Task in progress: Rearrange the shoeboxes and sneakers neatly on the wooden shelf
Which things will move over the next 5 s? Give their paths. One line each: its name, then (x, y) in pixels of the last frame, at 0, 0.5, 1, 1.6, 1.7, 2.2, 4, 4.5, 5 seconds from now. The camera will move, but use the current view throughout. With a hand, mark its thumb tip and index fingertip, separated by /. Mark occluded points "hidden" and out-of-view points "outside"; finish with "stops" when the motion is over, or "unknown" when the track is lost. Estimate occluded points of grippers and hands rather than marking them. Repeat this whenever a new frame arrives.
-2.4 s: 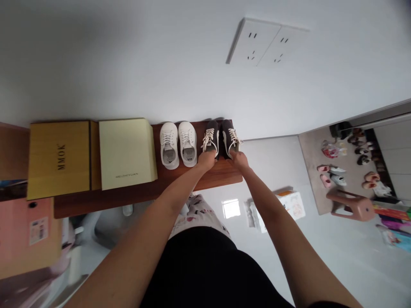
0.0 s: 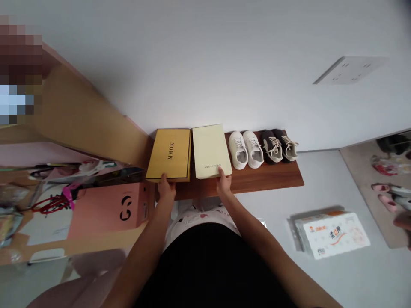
white sneaker: (253, 149) (253, 149) (253, 149) (253, 149) (253, 149) (253, 149) (263, 151) stops
black sneaker with cream laces: (286, 145) (286, 145) (286, 145) (286, 145) (286, 145) (286, 145) (286, 145) (295, 141) (286, 143)
left hand: (164, 173)/(163, 173) (176, 189)/(181, 186) (180, 189)/(188, 185) (182, 189)/(185, 185) (183, 191)/(185, 185) (212, 179)/(202, 168) (264, 161)/(263, 154) (279, 150)/(277, 151) (280, 161)/(276, 158)
right hand: (221, 167)/(223, 168) (206, 187)/(204, 188) (210, 186)/(206, 185) (211, 188)/(207, 182) (210, 192)/(206, 183) (227, 182)/(231, 169) (282, 162)/(284, 159) (301, 150)/(299, 154) (293, 156)/(282, 161)

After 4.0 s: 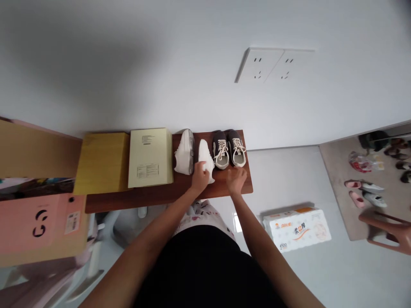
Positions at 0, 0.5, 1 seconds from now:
black sneaker with cream laces: (236, 149) (245, 147) (238, 148)
left hand: (205, 171)/(206, 162) (225, 158)/(225, 158) (221, 172)/(221, 167)
right hand: (227, 171)/(232, 167) (247, 159)/(248, 161) (242, 163)/(235, 168)

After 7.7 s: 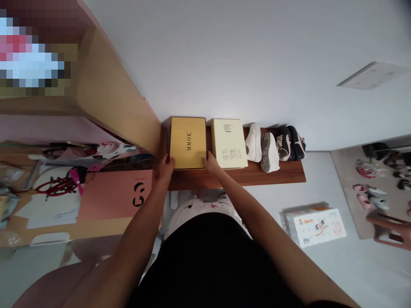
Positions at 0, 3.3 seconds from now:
left hand: (172, 157)/(169, 154) (220, 163)/(214, 158)

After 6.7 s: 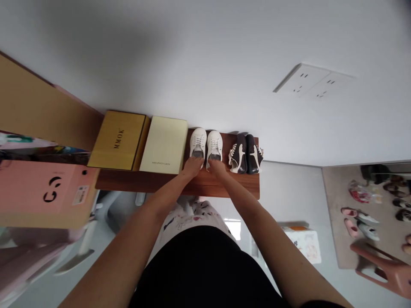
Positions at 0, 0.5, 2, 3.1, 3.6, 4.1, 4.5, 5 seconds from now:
yellow MMOK shoebox: (119, 140) (119, 140) (119, 140) (119, 140) (118, 140) (115, 144) (113, 147) (129, 142)
cream shoebox: (164, 145) (164, 145) (164, 145) (164, 145) (167, 145) (163, 151) (167, 154) (175, 148)
left hand: (201, 168)/(202, 166) (201, 165)/(202, 164) (240, 169)/(239, 167) (176, 188)/(170, 200) (112, 164)/(112, 169) unknown
right hand: (208, 169)/(208, 166) (209, 167)/(209, 164) (249, 172)/(250, 170) (206, 198)/(206, 191) (168, 169)/(169, 171) (154, 171)/(166, 172) (149, 184)/(149, 183) (159, 182)/(157, 177)

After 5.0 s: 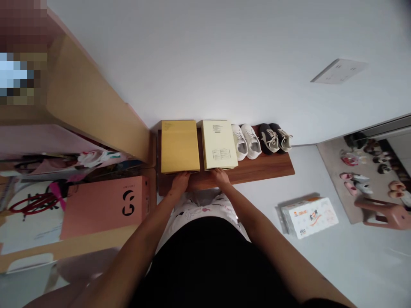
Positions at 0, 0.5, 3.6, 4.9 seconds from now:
left hand: (185, 181)/(191, 176) (190, 184)/(193, 176) (277, 153)/(275, 148) (231, 173)/(231, 170)
right hand: (215, 175)/(210, 173) (216, 178)/(212, 173) (280, 148)/(281, 147) (279, 157)/(277, 156)

